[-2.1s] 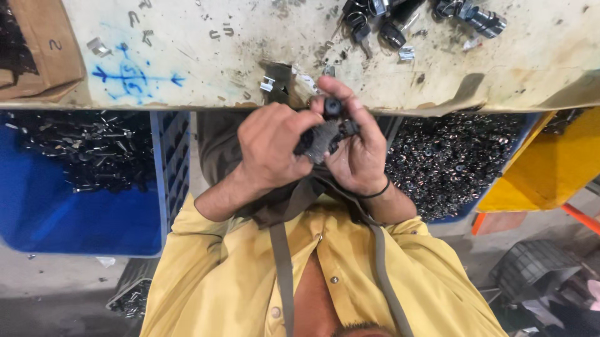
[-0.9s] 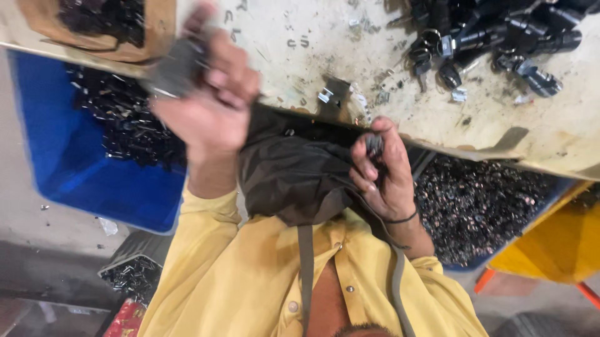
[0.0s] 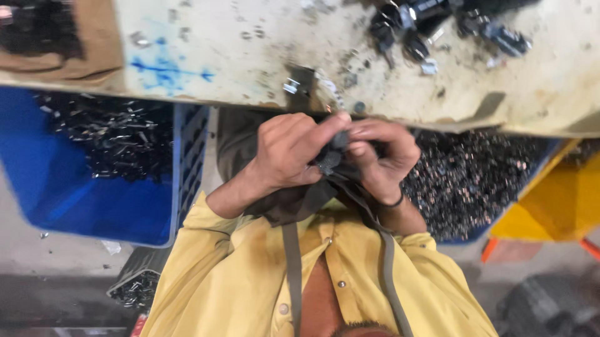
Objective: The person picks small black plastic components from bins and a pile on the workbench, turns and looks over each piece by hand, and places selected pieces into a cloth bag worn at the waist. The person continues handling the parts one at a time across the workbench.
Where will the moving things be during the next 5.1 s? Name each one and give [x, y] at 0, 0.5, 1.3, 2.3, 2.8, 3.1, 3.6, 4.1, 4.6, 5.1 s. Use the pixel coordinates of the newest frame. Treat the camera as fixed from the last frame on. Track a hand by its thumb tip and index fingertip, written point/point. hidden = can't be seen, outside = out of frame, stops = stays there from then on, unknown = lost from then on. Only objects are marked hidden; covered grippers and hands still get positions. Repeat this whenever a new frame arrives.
black lock barrel with keys: [336, 143] [65, 29] [337, 135] [333, 138] [136, 53] [171, 49] [315, 135] [341, 161] [152, 61] [316, 114]
handful of small black switch inserts: [355, 131] [350, 130] [365, 111] [376, 103] [383, 98] [376, 117] [389, 129] [394, 122] [399, 116] [387, 121]
left hand: [327, 150]/[333, 114] [13, 23]/outside [342, 139]/[351, 116] [329, 153]/[365, 87] [102, 12]/outside [145, 48]/[166, 16] [338, 146]/[338, 100] [336, 182]/[377, 106] [183, 78]/[202, 63] [332, 118]/[326, 95]
right hand: [353, 143]/[355, 132] [362, 101]/[335, 95] [375, 115]/[372, 95] [343, 136]/[352, 131] [399, 93]/[394, 64] [389, 113]/[370, 81] [405, 124]/[399, 98] [347, 165]/[352, 154] [405, 108]/[411, 81] [408, 109]/[374, 95]

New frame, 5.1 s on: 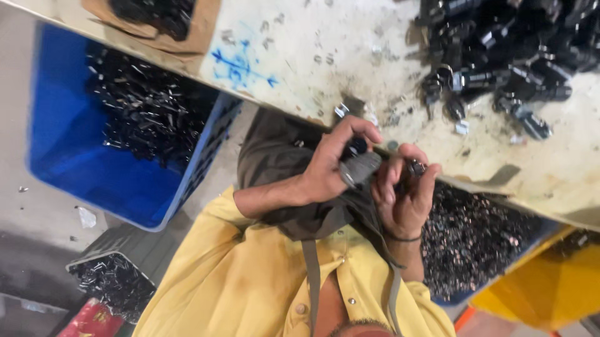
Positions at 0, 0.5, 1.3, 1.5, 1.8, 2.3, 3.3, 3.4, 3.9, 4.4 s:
black lock barrel with keys: [355, 148] [362, 192] hidden hidden hidden hidden hidden hidden hidden hidden
handful of small black switch inserts: [412, 171] hidden hidden hidden [454, 179] [416, 202] hidden hidden hidden hidden
black lock barrel with keys: hidden hidden hidden hidden hidden hidden [308, 121] [231, 60] [370, 141] [399, 177]
left hand: [369, 155]/[370, 135] [362, 211]/[389, 149] [315, 222]/[386, 163] [317, 225]/[380, 167] [233, 169]/[240, 100] unknown
right hand: [435, 166]/[406, 146] [364, 205]/[376, 197] [349, 203]/[354, 196] [349, 207]/[346, 202] [439, 170]/[449, 145] [435, 204]/[420, 179] [425, 195]/[444, 168] [490, 203]/[517, 185] [526, 204]/[533, 231] [512, 207]/[515, 216]

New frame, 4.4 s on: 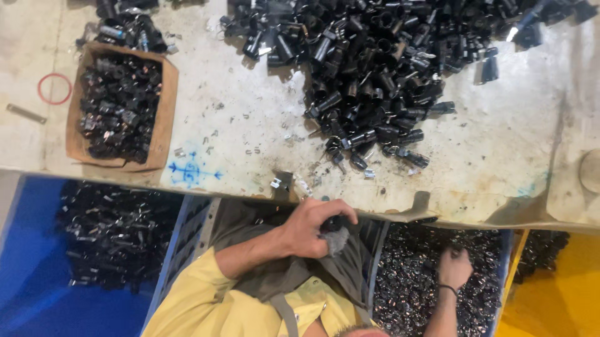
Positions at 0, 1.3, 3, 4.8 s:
handful of small black switch inserts: hidden [347, 203] [358, 230] [372, 209]
left hand: [338, 232]/[349, 219] [326, 225]/[328, 207] unknown
right hand: [454, 231]/[462, 238] [358, 194]/[351, 189] [368, 220]/[353, 206] [374, 205]/[352, 206]

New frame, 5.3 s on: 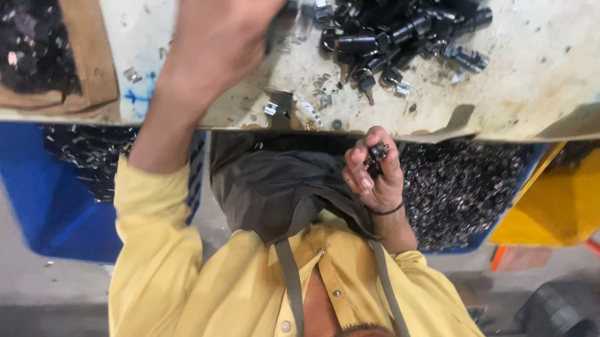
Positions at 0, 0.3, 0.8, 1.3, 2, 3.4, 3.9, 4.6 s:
handful of small black switch inserts: [376, 159] [350, 150] [371, 127] [392, 104] [394, 136] hidden hidden [372, 97]
black lock barrel with keys: hidden [236, 134] [314, 170] hidden hidden hidden hidden hidden
black lock barrel with keys: hidden hidden hidden hidden hidden [329, 176] [284, 180] hidden
left hand: [251, 33]/[275, 10] [265, 124]/[269, 117] [315, 187]/[337, 125] [168, 168]/[134, 117] outside [329, 191]/[361, 127] [306, 190]/[303, 128] [165, 165]/[126, 120]
right hand: [397, 149]/[370, 135] [368, 148]/[357, 134] [322, 176]/[325, 169] [398, 105]/[392, 88] [418, 125]/[399, 110] [332, 180]/[340, 169] [290, 179]/[297, 173] [376, 98]/[363, 80]

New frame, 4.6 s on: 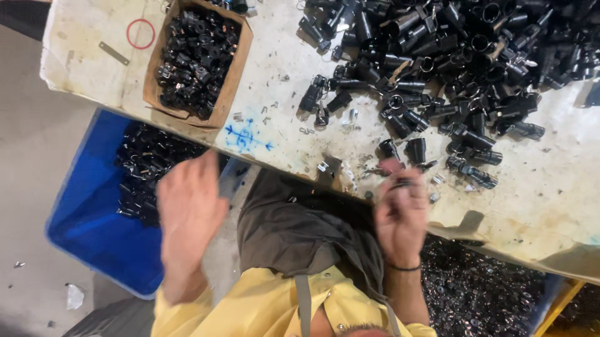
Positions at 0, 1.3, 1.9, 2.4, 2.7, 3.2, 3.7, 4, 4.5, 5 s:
handful of small black switch inserts: [403, 190] hidden hidden [400, 219] [369, 213] [375, 219] [356, 234] hidden hidden hidden
black lock barrel with keys: hidden [349, 239] [335, 243] hidden hidden hidden hidden hidden hidden hidden
black lock barrel with keys: hidden hidden hidden hidden hidden [306, 171] [343, 230] hidden hidden hidden
left hand: [229, 193]/[224, 151] [344, 254]/[376, 205] [336, 260]/[364, 202] [244, 220]/[249, 171] [292, 170]/[296, 139] [314, 170]/[318, 166] [350, 246]/[362, 207] [324, 269]/[371, 211] [320, 224]/[322, 174] unknown
right hand: [406, 191]/[399, 176] [350, 243]/[359, 235] [343, 242]/[345, 241] [399, 208]/[405, 193] [387, 209]/[367, 201] [387, 224]/[382, 205] [357, 241]/[367, 237] [341, 247]/[343, 236] [527, 274]/[562, 290] [472, 235]/[512, 248]

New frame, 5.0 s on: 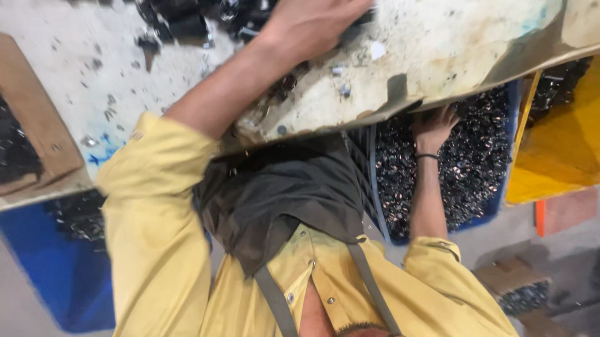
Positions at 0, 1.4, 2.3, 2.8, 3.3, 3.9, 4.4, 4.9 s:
black lock barrel with keys: hidden [276, 156] [283, 174] hidden hidden hidden hidden hidden
handful of small black switch inserts: hidden [357, 138] [309, 169] [313, 158] [317, 148] [310, 144] [316, 133] [322, 121]
black lock barrel with keys: hidden hidden hidden hidden hidden [197, 160] [277, 184] hidden
right hand: [413, 85]/[454, 74] [374, 127]/[354, 115] [305, 179]/[312, 162] [283, 188]/[276, 183] [328, 124]/[305, 124] [327, 142]/[307, 130] [284, 182]/[282, 176] [328, 109]/[306, 102]

